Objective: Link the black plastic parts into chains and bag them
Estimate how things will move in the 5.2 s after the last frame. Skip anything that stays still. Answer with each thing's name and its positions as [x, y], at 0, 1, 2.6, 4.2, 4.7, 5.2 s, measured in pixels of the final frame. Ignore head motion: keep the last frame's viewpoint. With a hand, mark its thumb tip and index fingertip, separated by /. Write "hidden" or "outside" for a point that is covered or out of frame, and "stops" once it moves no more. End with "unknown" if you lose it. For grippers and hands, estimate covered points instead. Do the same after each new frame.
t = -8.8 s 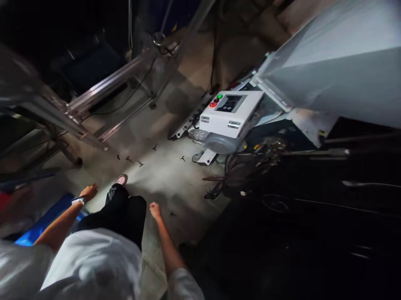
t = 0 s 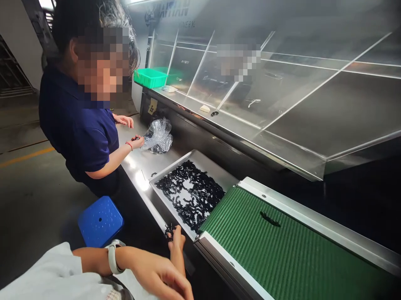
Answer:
bunch of black plastic sprues: [170, 231] [141, 222] [177, 287] hidden hidden hidden
left hand: outside [143, 207]/[145, 210] [169, 245]/[172, 242] outside outside outside
right hand: [176, 221]/[174, 223] [148, 210]/[143, 210] [181, 263]/[178, 264] unknown

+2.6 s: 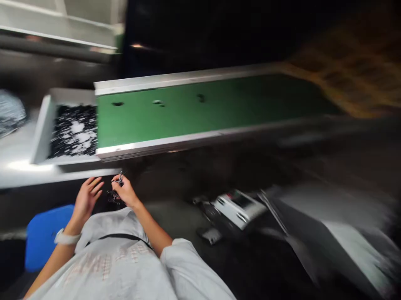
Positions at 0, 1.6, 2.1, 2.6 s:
left hand: [94, 182]/[95, 178] [175, 226]/[172, 225] [167, 231]/[165, 230] [155, 263]/[152, 262]

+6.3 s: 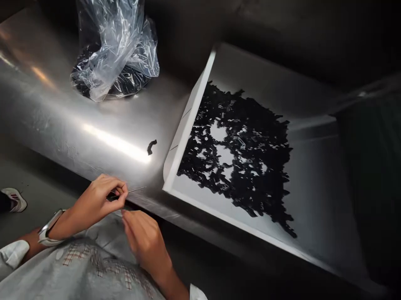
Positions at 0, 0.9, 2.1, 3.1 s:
thin metal rod: [135, 190] [196, 277] [142, 246] [143, 247]
black plastic chain piece: [113, 197] hidden [114, 217] [114, 219]
curved black plastic link: [151, 147] [146, 178] [114, 200] [114, 203]
left hand: [124, 190]/[125, 196] [147, 181]/[138, 175] [112, 208]/[115, 210] [117, 214]/[114, 211]

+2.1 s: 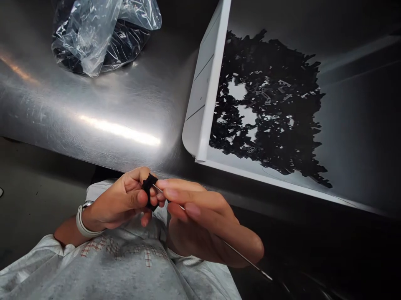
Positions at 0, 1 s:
left hand: [150, 193]/[145, 195] [156, 198]/[144, 196]
right hand: [176, 205]/[186, 204] [179, 202]/[163, 196]

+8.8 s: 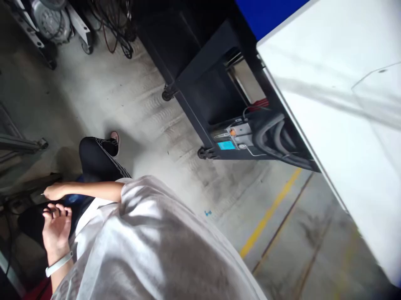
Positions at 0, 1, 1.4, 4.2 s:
left hand: [53, 207]/[48, 213] outside outside outside
right hand: [25, 193]/[32, 192] outside outside unknown

